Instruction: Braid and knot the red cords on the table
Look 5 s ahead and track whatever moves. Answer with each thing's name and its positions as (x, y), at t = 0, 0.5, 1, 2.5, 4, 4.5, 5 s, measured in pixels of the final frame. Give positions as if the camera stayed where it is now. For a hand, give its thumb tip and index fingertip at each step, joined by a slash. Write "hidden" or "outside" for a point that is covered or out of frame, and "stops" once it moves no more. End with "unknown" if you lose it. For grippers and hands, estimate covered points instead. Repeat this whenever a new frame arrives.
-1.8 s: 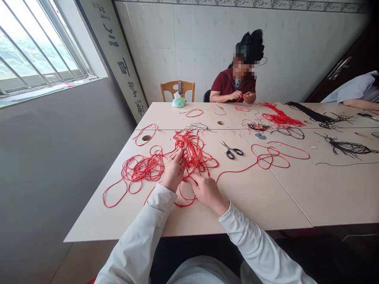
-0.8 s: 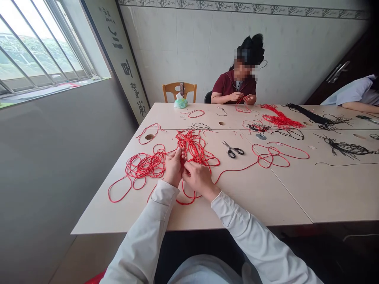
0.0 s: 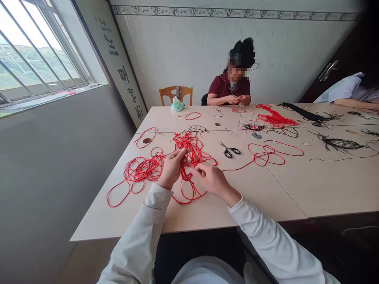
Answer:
red braided cord: (185, 165) (196, 157) (196, 147) (128, 127) (145, 136) stops
long thin red cord: (258, 158) (258, 157) (257, 157) (244, 148) (258, 153) (257, 155) (235, 159)
red braided cord: hidden hidden hidden hidden hidden (194, 142) (215, 101)
left hand: (187, 148)/(190, 151) (201, 154)/(201, 160) (202, 151)/(203, 156) (146, 120)/(146, 120) (192, 178)/(195, 180) (190, 180)/(194, 183) (190, 181)/(194, 185)
right hand: (194, 168)/(197, 174) (195, 141)/(196, 148) (199, 125)/(199, 131) (206, 151)/(205, 154) (230, 139)/(229, 143) (192, 140)/(193, 138) (216, 82)/(219, 86)

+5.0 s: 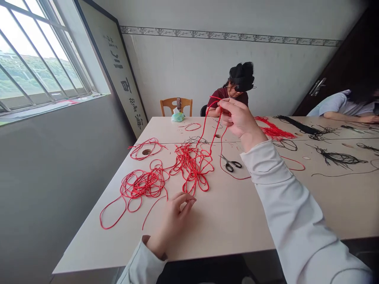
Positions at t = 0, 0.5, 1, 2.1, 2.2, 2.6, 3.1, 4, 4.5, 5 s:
long thin red cord: (240, 177) (265, 174) (273, 177) (265, 147) (261, 147) (258, 150) stops
red braided cord: (218, 118) (241, 91) (270, 56) (211, 132) (211, 133) (215, 131) (212, 132) (196, 139) (198, 140) (197, 137)
left hand: (192, 201)/(196, 205) (188, 191)/(190, 188) (225, 189)/(226, 172) (201, 122)/(204, 131) (204, 123)/(208, 132) (211, 130)/(216, 137) (210, 129)/(215, 134) (200, 128)/(202, 134) (205, 131)/(208, 137) (201, 126)/(206, 127)
right hand: (220, 101)/(222, 105) (250, 49)/(255, 50) outside (209, 121)/(209, 125) (209, 121)/(209, 125) (217, 116)/(217, 120) (214, 118)/(213, 122) (211, 131)/(212, 135) (205, 130)/(206, 136) (205, 127)/(205, 132)

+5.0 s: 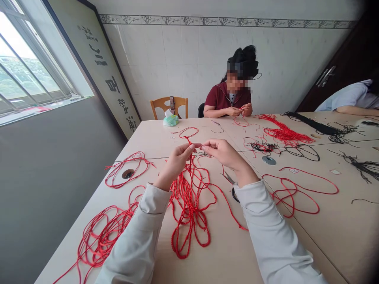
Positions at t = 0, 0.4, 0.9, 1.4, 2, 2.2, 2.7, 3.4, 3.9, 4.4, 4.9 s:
red braided cord: (191, 161) (190, 161) (189, 161) (191, 162) (193, 164) (190, 162) (188, 160) (188, 159) (183, 156) (185, 157) (190, 161)
left hand: (195, 146)/(202, 145) (193, 145)/(199, 144) (193, 144)/(198, 143) (194, 150)/(190, 159) (200, 155)/(189, 165) (196, 151)/(191, 160) (192, 145)/(190, 155) (190, 144)/(189, 151) (182, 138)/(183, 142) (186, 141)/(188, 146) (198, 149)/(195, 158)
right hand: (201, 148)/(201, 152) (192, 156)/(193, 159) (187, 156)/(191, 160) (194, 155)/(197, 160) (199, 146)/(200, 150) (196, 145)/(198, 149) (189, 154)/(193, 160) (191, 153)/(192, 150) (181, 169)/(185, 174) (184, 163)/(192, 169) (202, 157)/(202, 160)

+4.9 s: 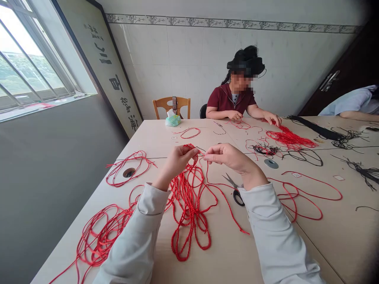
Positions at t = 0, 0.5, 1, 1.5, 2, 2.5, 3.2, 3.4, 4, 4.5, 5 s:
long thin red cord: (289, 196) (288, 197) (288, 198) (286, 199) (278, 192) (306, 196) (287, 203) (287, 202) (293, 200) stops
red braided cord: (192, 162) (198, 155) (191, 153) (186, 152) (158, 141) (159, 140) (184, 146) (186, 150) (199, 155) (198, 153) (202, 154)
left hand: (200, 150)/(197, 159) (199, 145)/(201, 156) (192, 141)/(194, 147) (188, 139)/(190, 141) (155, 128)/(154, 128) (151, 129)/(151, 128) (184, 135)/(186, 135) (184, 135)/(187, 136) (200, 149)/(203, 150) (199, 145)/(199, 147) (203, 151)/(195, 159)
right hand: (205, 158)/(204, 161) (200, 142)/(201, 144) (198, 143)/(195, 145) (201, 144)/(198, 144) (239, 173)/(238, 180) outside/(368, 142) (180, 160)/(181, 165) (192, 156)/(194, 161) (201, 147)/(198, 146) (200, 148)/(199, 147) (208, 141)/(206, 137)

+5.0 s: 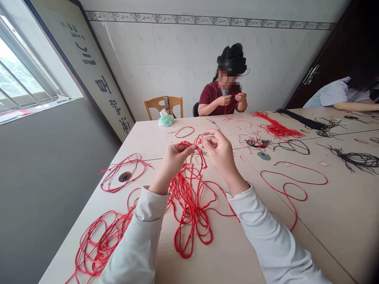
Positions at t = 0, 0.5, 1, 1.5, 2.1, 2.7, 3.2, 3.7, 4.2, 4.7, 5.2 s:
left hand: (199, 149)/(191, 158) (201, 147)/(200, 150) (199, 145)/(197, 151) (197, 144)/(199, 146) (199, 147)/(204, 153) (202, 150)/(202, 152) (200, 147)/(198, 151) (204, 150)/(202, 156) (204, 149)/(190, 161) (202, 148)/(196, 159) (200, 145)/(190, 156)
right hand: (202, 139)/(201, 135) (198, 144)/(197, 143) (196, 147)/(197, 146) (204, 138)/(206, 141) (201, 151)/(200, 159) (202, 142)/(197, 143) (196, 144)/(195, 146) (206, 134)/(205, 137) (208, 133)/(207, 136) (200, 139)/(198, 142) (201, 137)/(200, 141)

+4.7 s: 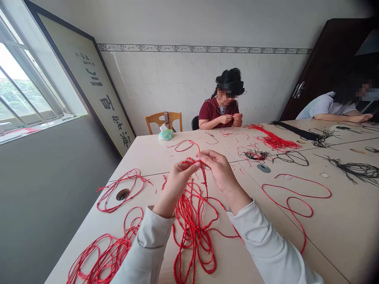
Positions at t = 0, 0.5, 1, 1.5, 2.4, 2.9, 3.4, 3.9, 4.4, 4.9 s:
red braided cord: (201, 169) (198, 170) (197, 167) (200, 168) (195, 170) (209, 176) (207, 175) (183, 164) (192, 165) (196, 171)
left hand: (202, 164)/(196, 175) (200, 161)/(190, 172) (195, 158)/(186, 171) (199, 160)/(196, 166) (198, 161)/(194, 168) (213, 170)/(211, 175) (212, 169)/(207, 174) (182, 154)/(181, 156) (187, 157)/(190, 159) (198, 165)/(197, 174)
right hand: (199, 156)/(197, 158) (200, 153)/(200, 157) (205, 150)/(204, 152) (210, 149)/(212, 153) (207, 152)/(210, 156) (230, 138)/(230, 159) (239, 137)/(230, 159) (185, 168)/(186, 169) (196, 166)/(194, 168) (200, 161)/(200, 163)

